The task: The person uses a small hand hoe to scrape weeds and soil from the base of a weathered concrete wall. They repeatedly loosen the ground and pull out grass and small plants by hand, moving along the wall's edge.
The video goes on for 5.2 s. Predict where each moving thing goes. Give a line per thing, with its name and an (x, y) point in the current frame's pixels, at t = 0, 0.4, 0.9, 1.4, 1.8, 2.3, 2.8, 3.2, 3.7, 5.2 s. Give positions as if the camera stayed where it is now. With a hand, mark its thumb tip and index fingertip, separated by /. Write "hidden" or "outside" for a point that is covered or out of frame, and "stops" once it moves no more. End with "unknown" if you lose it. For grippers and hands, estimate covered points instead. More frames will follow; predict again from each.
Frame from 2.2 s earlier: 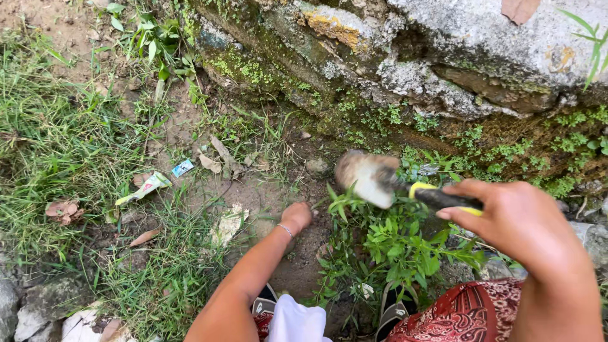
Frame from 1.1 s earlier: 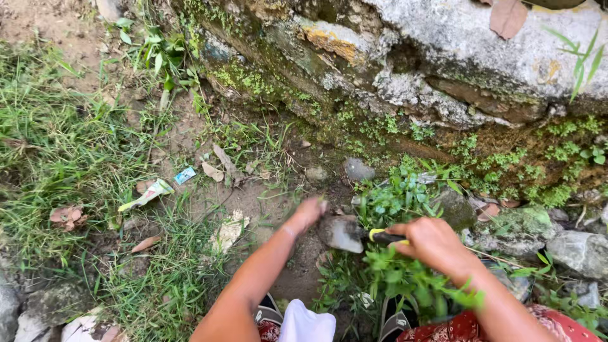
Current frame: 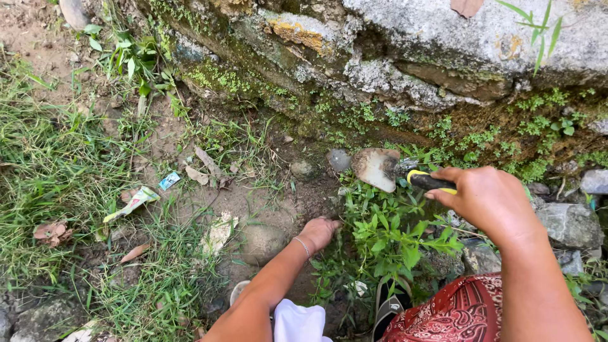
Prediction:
small hand hoe with black and yellow handle: (401, 174) (404, 172) (457, 176) (443, 181) (431, 177) (448, 174) (452, 183) (451, 182) (450, 170) (431, 156)
clump of small gray-green weeds: (372, 198) (372, 198) (372, 198) (374, 169) (312, 152) (258, 154) (265, 168) stops
left hand: (326, 231)/(338, 226) (258, 154)/(260, 157) (360, 208)/(373, 172) (347, 188)/(352, 186) (292, 159)/(298, 157) (247, 156)/(243, 164) (375, 176)/(356, 164) (298, 143)/(302, 145) (351, 155)/(339, 132) (328, 140)/(329, 138)
right hand: (430, 200)/(437, 178) (436, 198)/(444, 175) (486, 201)/(499, 180) (463, 200)/(473, 180) (463, 200)/(474, 179) (488, 203)/(498, 182) (477, 205)/(490, 187) (478, 206)/(490, 187) (469, 194)/(482, 175) (440, 179)/(455, 158)

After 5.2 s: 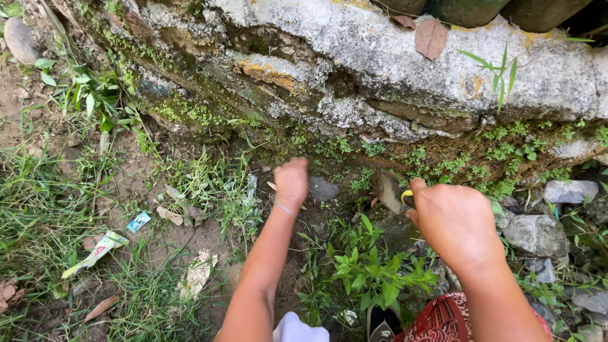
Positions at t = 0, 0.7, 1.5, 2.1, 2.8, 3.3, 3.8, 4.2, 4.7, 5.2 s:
left hand: (302, 170)/(303, 168) (315, 171)/(310, 165) (318, 167)/(319, 164) (302, 162)/(299, 161) (331, 200)/(312, 202) (302, 188)/(307, 186) (311, 193)/(318, 190) (336, 231)/(344, 226) (331, 216)/(327, 204) (284, 195)/(288, 194)

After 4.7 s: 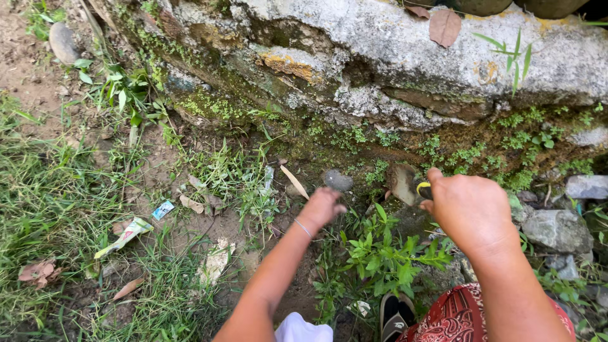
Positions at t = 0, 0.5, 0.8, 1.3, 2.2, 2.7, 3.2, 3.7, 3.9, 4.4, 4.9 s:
small hand hoe with black and yellow handle: (412, 186) (411, 191) (413, 190) (413, 192) (412, 194) (429, 198) (422, 192) (410, 210) (367, 240) stops
tall leafy green weed: (389, 253) (389, 253) (389, 253) (389, 253) (395, 253) (366, 209) (330, 210) (313, 199) (316, 202) (318, 203) (306, 197)
left hand: (343, 209)/(339, 198) (298, 188)/(301, 188) (334, 247)/(342, 241) (335, 243)/(337, 242) (372, 257)/(380, 234) (362, 237)/(362, 248) (327, 236)/(328, 246) (316, 222)/(318, 230) (322, 225)/(323, 233) (321, 227)/(324, 236) (311, 220)/(316, 223)
right hand: (424, 209)/(440, 185) (424, 212)/(442, 189) (422, 212)/(440, 190) (422, 211)/(441, 189) (423, 215)/(437, 184) (440, 224)/(455, 198) (441, 213)/(449, 191) (442, 236)/(446, 215) (387, 248)/(387, 231) (389, 243)/(388, 228) (393, 253)/(392, 235)

